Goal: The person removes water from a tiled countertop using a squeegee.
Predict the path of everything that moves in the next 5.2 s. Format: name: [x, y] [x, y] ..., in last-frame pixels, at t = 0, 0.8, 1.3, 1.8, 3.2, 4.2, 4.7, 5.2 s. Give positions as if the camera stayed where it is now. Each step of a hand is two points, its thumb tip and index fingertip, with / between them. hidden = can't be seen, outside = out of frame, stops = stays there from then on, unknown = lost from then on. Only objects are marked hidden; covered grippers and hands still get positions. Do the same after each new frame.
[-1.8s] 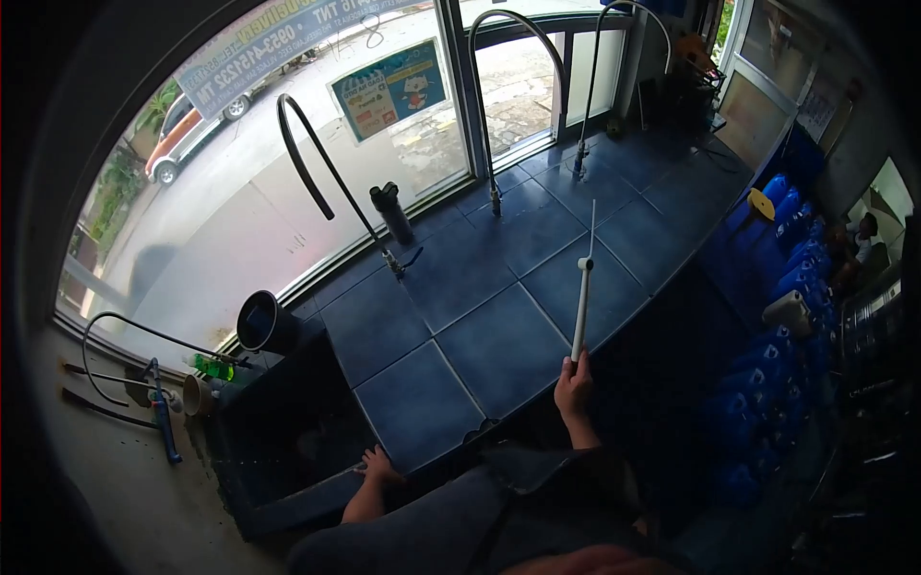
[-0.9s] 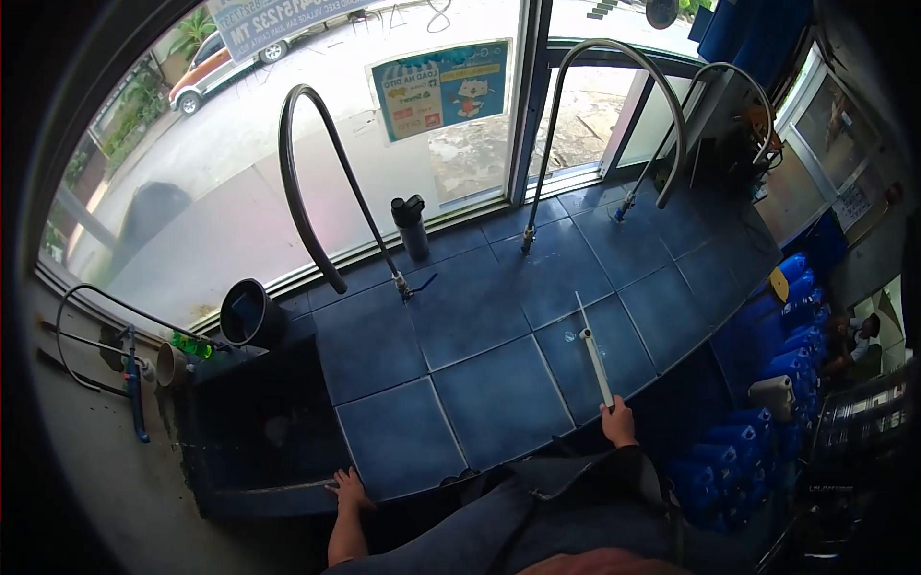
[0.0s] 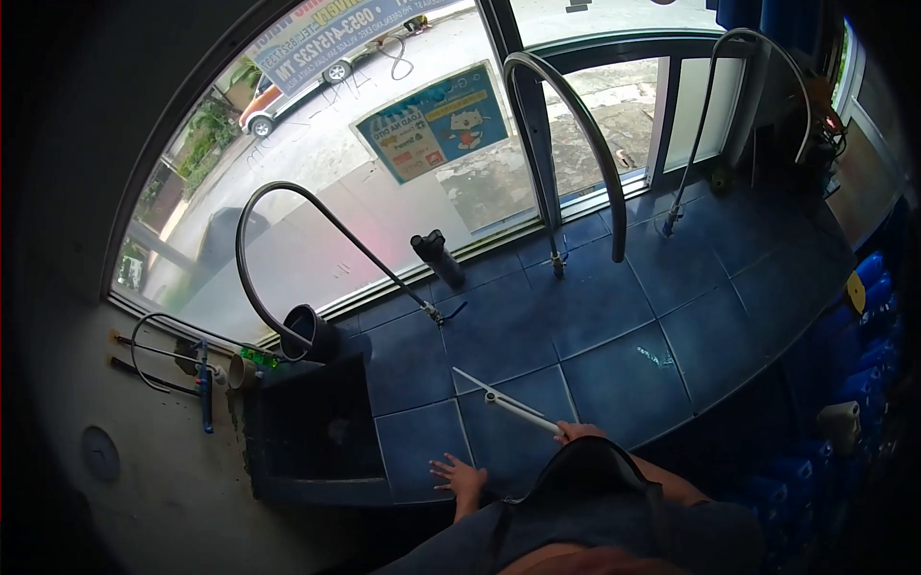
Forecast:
white squeegee with dark grip: [517, 408] [615, 345] [635, 316] [618, 333] [532, 382] [640, 367] [494, 409] [488, 398]
left hand: [484, 469]/[443, 456] [526, 445]/[477, 419] [527, 449]/[482, 422] [528, 450]/[481, 421] [533, 450]/[489, 416] [529, 452]/[487, 418] [388, 471]/[382, 473] [375, 471]/[373, 475]
right hand: [557, 438]/[562, 429] [628, 388]/[637, 387] [655, 359]/[661, 363] [634, 372]/[643, 376] [560, 413]/[574, 414] [616, 399]/[623, 403] [516, 451]/[528, 444] [517, 443]/[527, 435]

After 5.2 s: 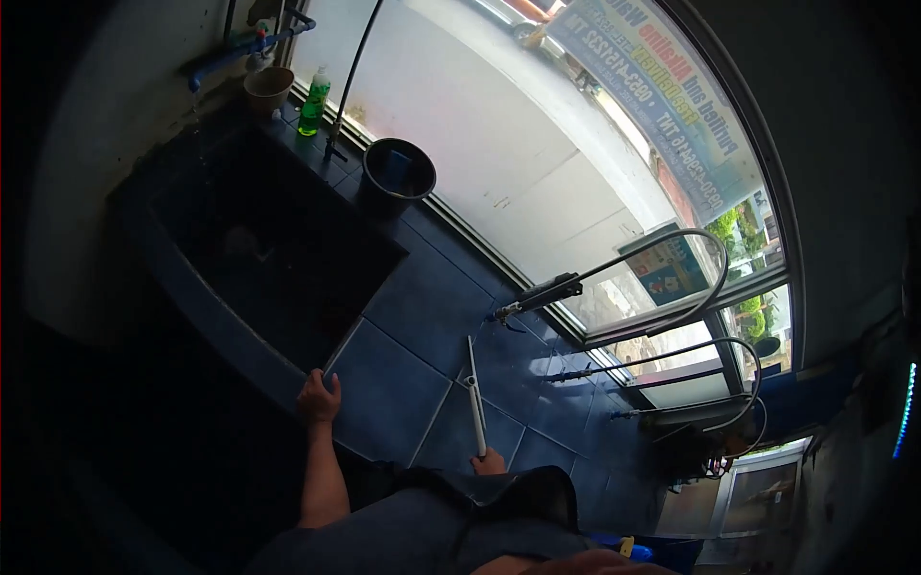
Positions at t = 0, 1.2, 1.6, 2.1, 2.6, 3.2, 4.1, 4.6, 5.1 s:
white squeegee with dark grip: [476, 407] [379, 346] [374, 366] [459, 395] [461, 398] [477, 410] [558, 510] [575, 505] [574, 499]
left hand: [333, 375]/[319, 374] [333, 375]/[318, 374] [336, 378]/[322, 376] [341, 380]/[326, 377] [344, 383]/[328, 380] [463, 424]/[441, 420] [531, 509]/[526, 500] [557, 505]/[544, 513] [561, 499]/[551, 509]
right hand: [471, 458]/[480, 458] [386, 385]/[398, 392] [393, 420]/[404, 420] [451, 436]/[459, 438] [457, 453]/[459, 446] [500, 492]/[524, 484] [578, 518]/[568, 512] [581, 509]/[579, 505] [577, 503]/[574, 503]

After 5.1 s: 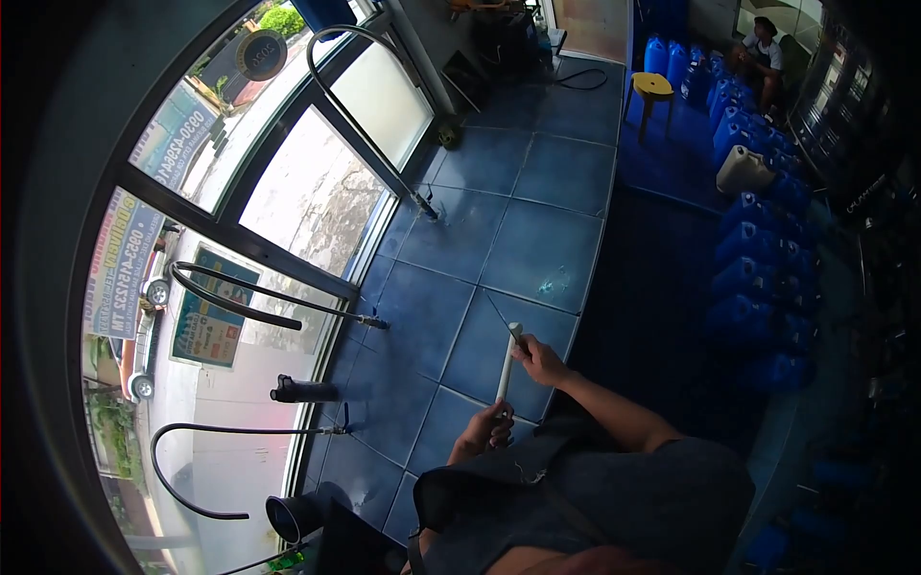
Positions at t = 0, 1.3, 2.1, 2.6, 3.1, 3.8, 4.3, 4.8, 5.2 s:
white squeegee with dark grip: [508, 362] [503, 350] [499, 356] [503, 363] [481, 387] [473, 410] [354, 550] [444, 483] [443, 482]
left hand: [498, 398]/[509, 418] [491, 394]/[494, 402] [494, 424]/[496, 417] [488, 443]/[490, 434] [466, 458]/[463, 449] [447, 446]/[449, 452] [342, 567]/[347, 572] [429, 518]/[432, 522] [429, 548]/[412, 556]
right hand: [517, 349]/[520, 345] [500, 363]/[499, 363] [495, 310]/[495, 308] [502, 345]/[499, 337] [506, 342]/[495, 341] [528, 371]/[535, 362] [484, 401]/[486, 388] [459, 449]/[450, 427] [503, 435]/[481, 414]

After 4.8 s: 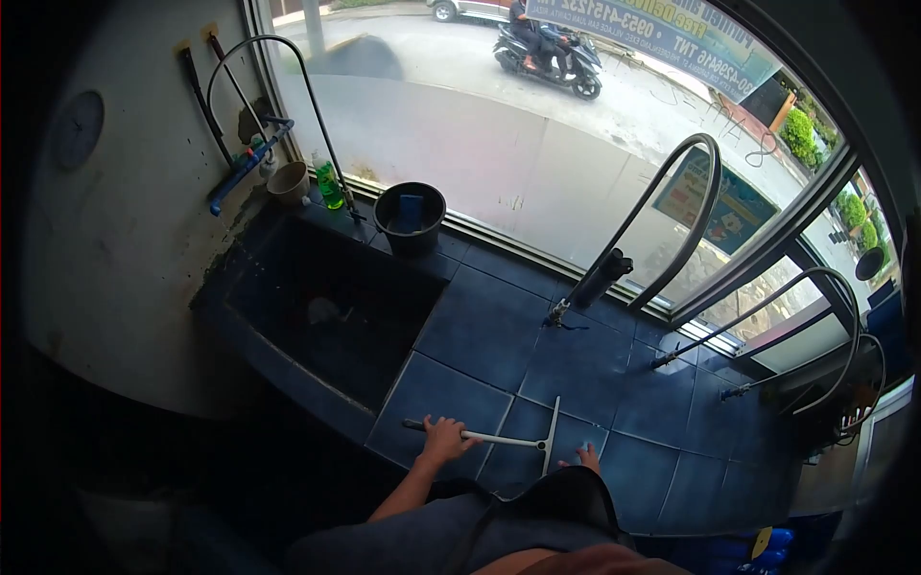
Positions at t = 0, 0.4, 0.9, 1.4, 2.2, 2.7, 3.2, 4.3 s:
left hand: [476, 439]/[461, 435] [423, 432]/[397, 402] [413, 425]/[394, 409] [422, 430]/[403, 417] [446, 425]/[424, 409] [493, 439]/[481, 420] stops
right hand: [559, 464]/[578, 450] [553, 491]/[571, 466] [535, 478]/[558, 446] [523, 493]/[568, 463] [580, 502]/[617, 488] [604, 519]/[643, 509] [603, 517]/[641, 508] [627, 502]/[637, 500]

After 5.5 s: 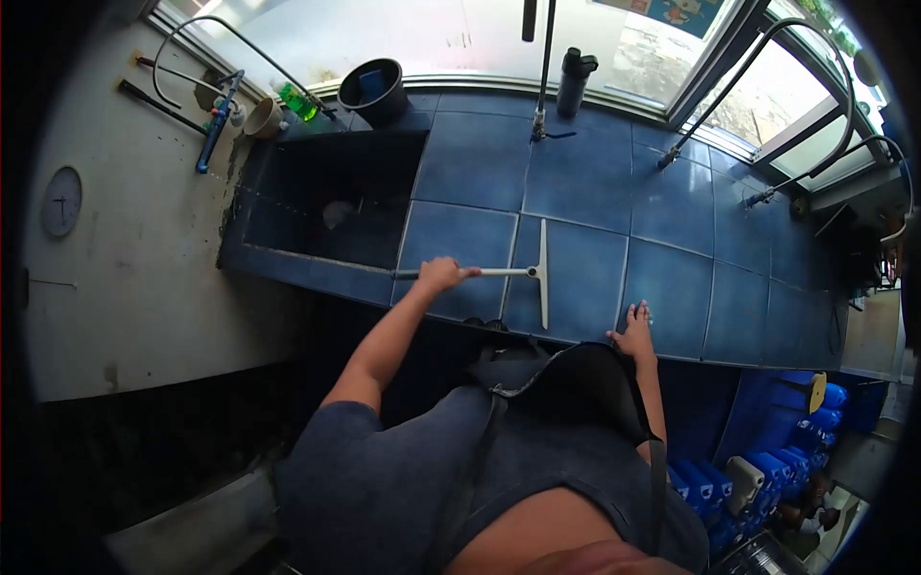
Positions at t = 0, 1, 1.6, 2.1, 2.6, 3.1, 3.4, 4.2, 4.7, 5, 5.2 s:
white squeegee with dark grip: [502, 272] [511, 239] [413, 138] [467, 141] [394, 179] [643, 254] [669, 261] [733, 187] [723, 205] [733, 195] [733, 189]
left hand: [481, 273]/[455, 278] [492, 227]/[465, 225] [394, 136]/[363, 145] [449, 140]/[420, 145] [372, 194]/[357, 218] [609, 266]/[607, 255] [630, 277]/[642, 266] [519, 297]/[504, 286] unknown

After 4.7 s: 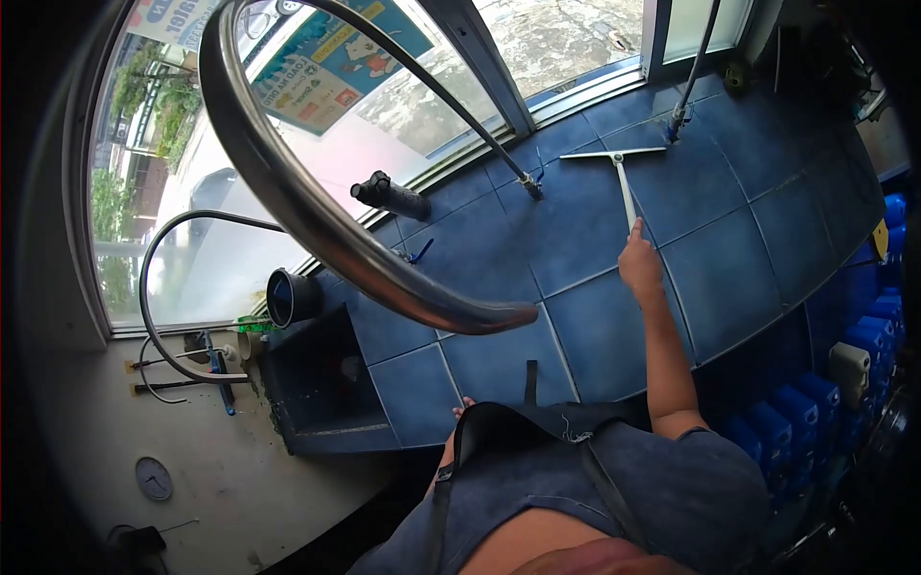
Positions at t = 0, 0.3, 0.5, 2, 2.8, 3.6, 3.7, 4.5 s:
white squeegee with dark grip: [625, 187] [624, 174] [626, 156] [776, 199] [649, 182] [647, 254] [681, 247] [614, 283]
right hand: [630, 241]/[642, 221] [631, 225]/[642, 205] [632, 196]/[642, 179] [754, 217]/[772, 212] [642, 229]/[655, 206] [643, 305]/[655, 278] [664, 287]/[681, 265] [570, 307]/[607, 290]

